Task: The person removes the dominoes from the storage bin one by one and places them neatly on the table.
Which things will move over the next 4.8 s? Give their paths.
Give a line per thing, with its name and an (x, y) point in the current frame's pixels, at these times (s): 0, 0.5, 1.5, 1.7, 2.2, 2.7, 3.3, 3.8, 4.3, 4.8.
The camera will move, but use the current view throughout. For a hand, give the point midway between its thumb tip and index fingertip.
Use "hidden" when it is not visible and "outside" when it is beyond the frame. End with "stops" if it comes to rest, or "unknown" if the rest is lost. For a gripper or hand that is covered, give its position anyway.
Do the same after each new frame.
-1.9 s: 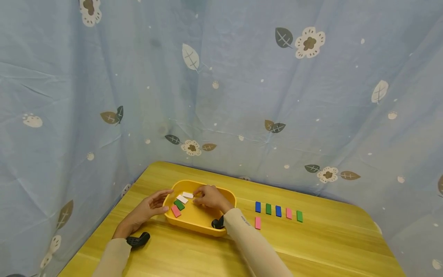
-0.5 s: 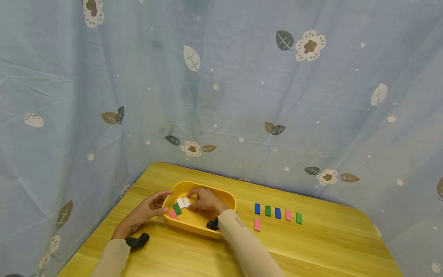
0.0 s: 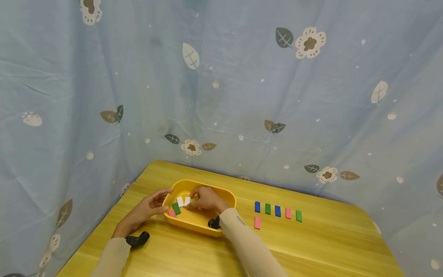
white domino: (187, 201) (195, 193) (223, 191) (229, 191) (244, 195) (258, 198) (267, 208) (273, 216) (274, 222) (271, 224)
right hand: (186, 204) (193, 195) (220, 193) (227, 192) (242, 195) (256, 200) (265, 210) (272, 218) (272, 223) (269, 225)

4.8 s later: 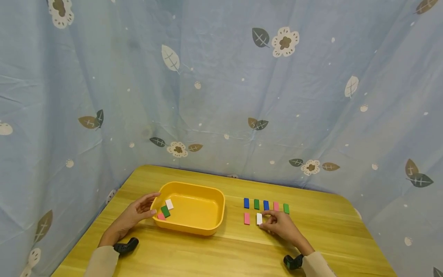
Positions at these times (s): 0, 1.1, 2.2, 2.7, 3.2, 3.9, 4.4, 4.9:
right hand: (257, 221) (258, 215) (217, 192) (195, 194) (179, 201) (168, 205) (167, 205) (165, 207)

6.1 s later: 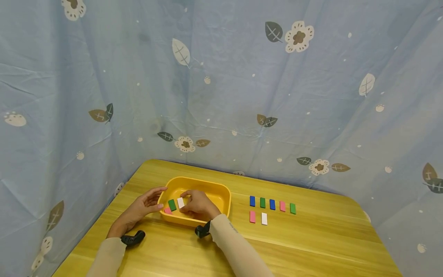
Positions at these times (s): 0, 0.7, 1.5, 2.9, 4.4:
white domino: (181, 202) (188, 197) (212, 191) (258, 202) (275, 218)
right hand: (177, 205) (185, 199) (210, 192) (256, 203) (273, 219)

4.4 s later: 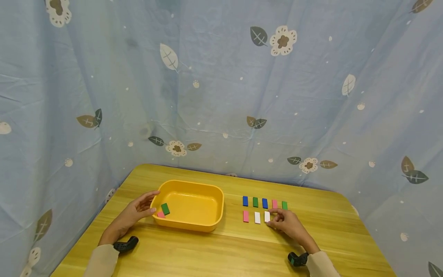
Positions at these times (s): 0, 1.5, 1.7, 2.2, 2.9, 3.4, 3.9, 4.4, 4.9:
right hand: (266, 218) (227, 185) (217, 184) (195, 193) (173, 200) (169, 209) (164, 215) (164, 215) (165, 209)

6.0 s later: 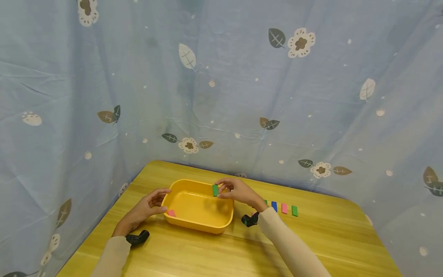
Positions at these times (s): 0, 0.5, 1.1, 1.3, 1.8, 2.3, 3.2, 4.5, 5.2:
green domino: (216, 190) (238, 195) (267, 209) (275, 213) (286, 220) (288, 223) (286, 224) hidden (286, 224)
right hand: (214, 191) (237, 195) (266, 209) (274, 213) (285, 220) (288, 223) (287, 222) (235, 196) (199, 199)

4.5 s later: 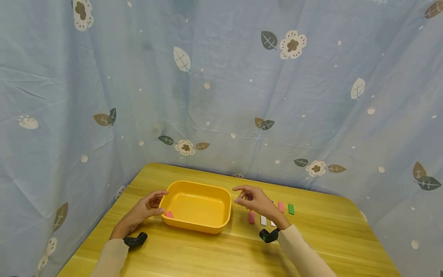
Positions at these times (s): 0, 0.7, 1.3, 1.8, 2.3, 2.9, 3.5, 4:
pink domino: (169, 215) (169, 215) (169, 215) (169, 215) (169, 214) (171, 213) (181, 206) (199, 197)
right hand: (232, 196) (196, 200) (174, 209) (171, 214) (171, 215) (171, 216) (179, 208) (196, 199)

